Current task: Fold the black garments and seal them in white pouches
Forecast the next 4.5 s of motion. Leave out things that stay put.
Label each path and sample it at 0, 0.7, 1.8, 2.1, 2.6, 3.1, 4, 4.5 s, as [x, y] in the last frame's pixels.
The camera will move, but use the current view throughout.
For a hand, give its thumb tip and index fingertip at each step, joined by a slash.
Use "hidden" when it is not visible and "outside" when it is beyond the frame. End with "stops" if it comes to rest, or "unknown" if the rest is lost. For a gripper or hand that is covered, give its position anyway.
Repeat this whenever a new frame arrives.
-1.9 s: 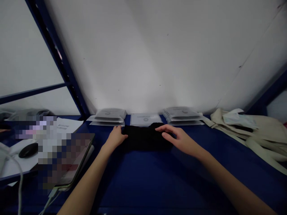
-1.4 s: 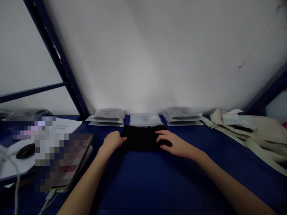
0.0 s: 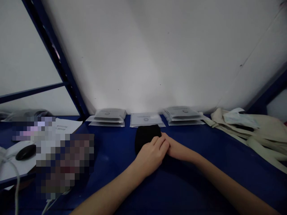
black garment: [146, 137] [152, 140] [160, 139] [161, 139] [158, 136] [160, 134] [153, 134] [154, 134]
left hand: [162, 147]/[167, 145] [172, 170]/[176, 168] [149, 146]/[151, 140] [154, 153]/[152, 140] [149, 142]/[144, 131] [145, 141]/[141, 125] [146, 143]/[143, 126] [146, 131]/[146, 126]
right hand: [159, 147]/[151, 138] [162, 132]/[158, 127] [168, 139]/[170, 140] [167, 139]/[170, 144] [166, 137]/[166, 134] [170, 136]/[168, 125] [161, 128]/[163, 123] [161, 133]/[155, 125]

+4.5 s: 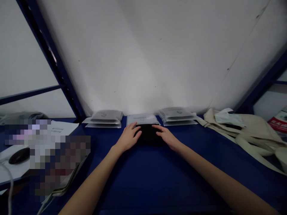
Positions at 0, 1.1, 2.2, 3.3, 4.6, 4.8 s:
black garment: [148, 134] [144, 130] hidden hidden hidden hidden
left hand: [141, 131]/[141, 127] [140, 133]/[136, 125] [137, 134]/[136, 125] [126, 130]/[129, 128] [132, 131]/[129, 135] [134, 132]/[131, 134]
right hand: [156, 133]/[150, 125] [150, 126]/[148, 125] [140, 122]/[138, 117] [141, 139]/[146, 132] [130, 135]/[128, 142] [133, 131]/[131, 137]

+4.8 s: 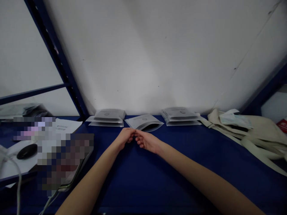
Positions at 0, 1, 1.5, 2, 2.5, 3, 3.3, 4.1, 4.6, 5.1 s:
translucent white pouch: [144, 122] [141, 120] [140, 121] [140, 118] [140, 122] [142, 117] [162, 108] [183, 109] stops
translucent white pouch: [109, 113] [109, 113] [109, 113] [109, 113] [109, 113] [109, 113] [109, 113] [109, 113] [109, 114] [127, 118]
left hand: [137, 131]/[134, 133] [127, 127]/[125, 128] [125, 127]/[124, 128] [128, 123]/[129, 125] [129, 127]/[129, 127] [128, 124]/[128, 125] [126, 124]/[126, 124] [122, 124]/[123, 124] [118, 122]/[116, 120] [137, 130]/[139, 123]
right hand: [136, 130]/[134, 136] [156, 119]/[157, 120] [153, 122]/[154, 124] [152, 121]/[153, 124] [146, 123]/[144, 123] [147, 120]/[146, 119] [170, 111]/[170, 110] [184, 115]/[180, 117] [157, 117]/[157, 125] [147, 123]/[145, 130]

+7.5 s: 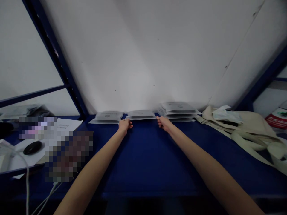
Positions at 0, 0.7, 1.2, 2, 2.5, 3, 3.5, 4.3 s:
translucent white pouch: [142, 115] [140, 116] [140, 115] [140, 115] [134, 117] [143, 118] stops
black garment: hidden [142, 120] [137, 119] [140, 119] [139, 122] [146, 142] [149, 145] [142, 142]
left hand: [132, 118]/[132, 119] [133, 122]/[129, 120] [130, 119]/[128, 120] [131, 118]/[131, 120] [129, 119]/[130, 122] [132, 120]/[129, 119] [152, 135]/[151, 137] [135, 114]/[137, 121]
right hand: [155, 116]/[155, 117] [152, 118]/[151, 121] [143, 124]/[139, 123] [146, 120]/[143, 117] [147, 119]/[145, 114] [159, 134]/[154, 133] [159, 132]/[156, 133] unknown

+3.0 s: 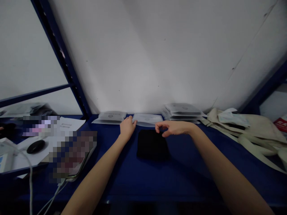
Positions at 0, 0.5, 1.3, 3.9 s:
black garment: [152, 145] [156, 147] [149, 144] [150, 155]
left hand: [136, 121]/[133, 120] [158, 137]/[157, 139] [141, 115]/[143, 122] [128, 140]/[126, 129]

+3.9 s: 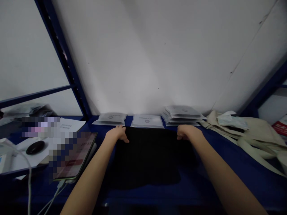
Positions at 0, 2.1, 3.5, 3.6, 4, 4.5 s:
black garment: [150, 156] [156, 166] [156, 145] [156, 146] [156, 143] [155, 140]
right hand: [178, 138]/[180, 139] [195, 187]/[191, 187] unknown

